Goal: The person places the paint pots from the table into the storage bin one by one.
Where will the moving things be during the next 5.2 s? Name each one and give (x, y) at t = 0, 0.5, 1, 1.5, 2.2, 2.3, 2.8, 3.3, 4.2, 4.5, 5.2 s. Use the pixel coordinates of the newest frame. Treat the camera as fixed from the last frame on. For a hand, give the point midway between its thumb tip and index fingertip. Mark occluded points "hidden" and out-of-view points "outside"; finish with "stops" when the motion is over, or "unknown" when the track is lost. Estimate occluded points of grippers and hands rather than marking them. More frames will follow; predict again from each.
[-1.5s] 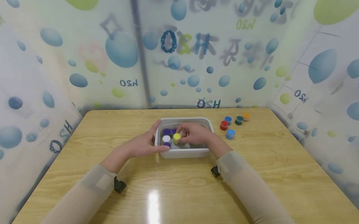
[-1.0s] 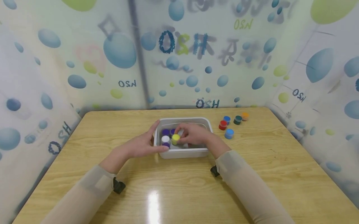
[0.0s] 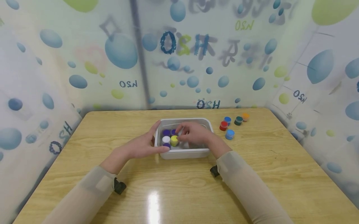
light blue paint pot: (230, 134) (230, 134) (230, 134) (230, 134) (230, 134) (230, 134) (220, 125) (192, 132) (175, 145) stops
right hand: (174, 136) (185, 124) (215, 127) (231, 131) (228, 134) (228, 135) (219, 126) (190, 134) (172, 146) (172, 146) (174, 136)

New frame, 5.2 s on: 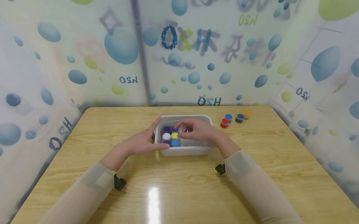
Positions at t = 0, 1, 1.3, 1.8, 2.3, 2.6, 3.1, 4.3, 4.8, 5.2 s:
red paint pot: (224, 123) (224, 123) (224, 123) (224, 123) (224, 126) (225, 128) (219, 118) (184, 127) (184, 131) (183, 130)
right hand: (174, 133) (227, 129) (229, 127) (222, 122) (222, 125) (222, 127) (216, 118) (181, 127) (180, 131) (180, 130)

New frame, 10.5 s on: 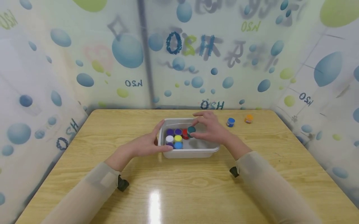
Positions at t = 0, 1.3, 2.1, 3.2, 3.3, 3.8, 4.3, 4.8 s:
dark green paint pot: (191, 131) (187, 140) stops
right hand: (189, 132) (184, 139) (187, 141) (186, 140) (186, 139) (187, 134) (216, 123) (233, 122)

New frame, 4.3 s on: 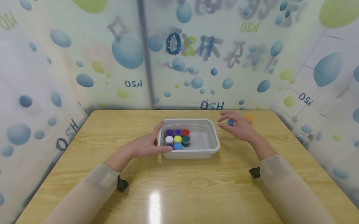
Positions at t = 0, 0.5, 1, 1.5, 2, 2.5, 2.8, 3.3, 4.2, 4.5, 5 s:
dark blue paint pot: (231, 123) (231, 123) (231, 122) (230, 124) (223, 117) (192, 134) (188, 139) (187, 145) stops
right hand: (216, 124) (233, 123) (228, 121) (228, 123) (220, 117) (190, 134) (186, 139) (185, 145) (186, 146) (186, 146) (186, 135)

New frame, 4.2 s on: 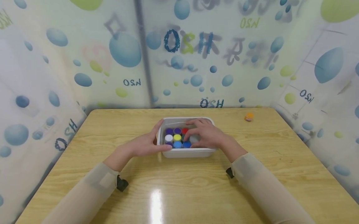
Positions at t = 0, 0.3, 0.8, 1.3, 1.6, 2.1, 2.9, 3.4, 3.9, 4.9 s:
orange paint pot: (249, 116) (249, 116) (249, 116) (249, 116) (249, 116) (249, 116) (248, 116) (248, 118) (247, 122) (239, 126)
right hand: (186, 145) (185, 145) (186, 134) (218, 121) (233, 124) (248, 120) (247, 114) (246, 117) (244, 122) (235, 126)

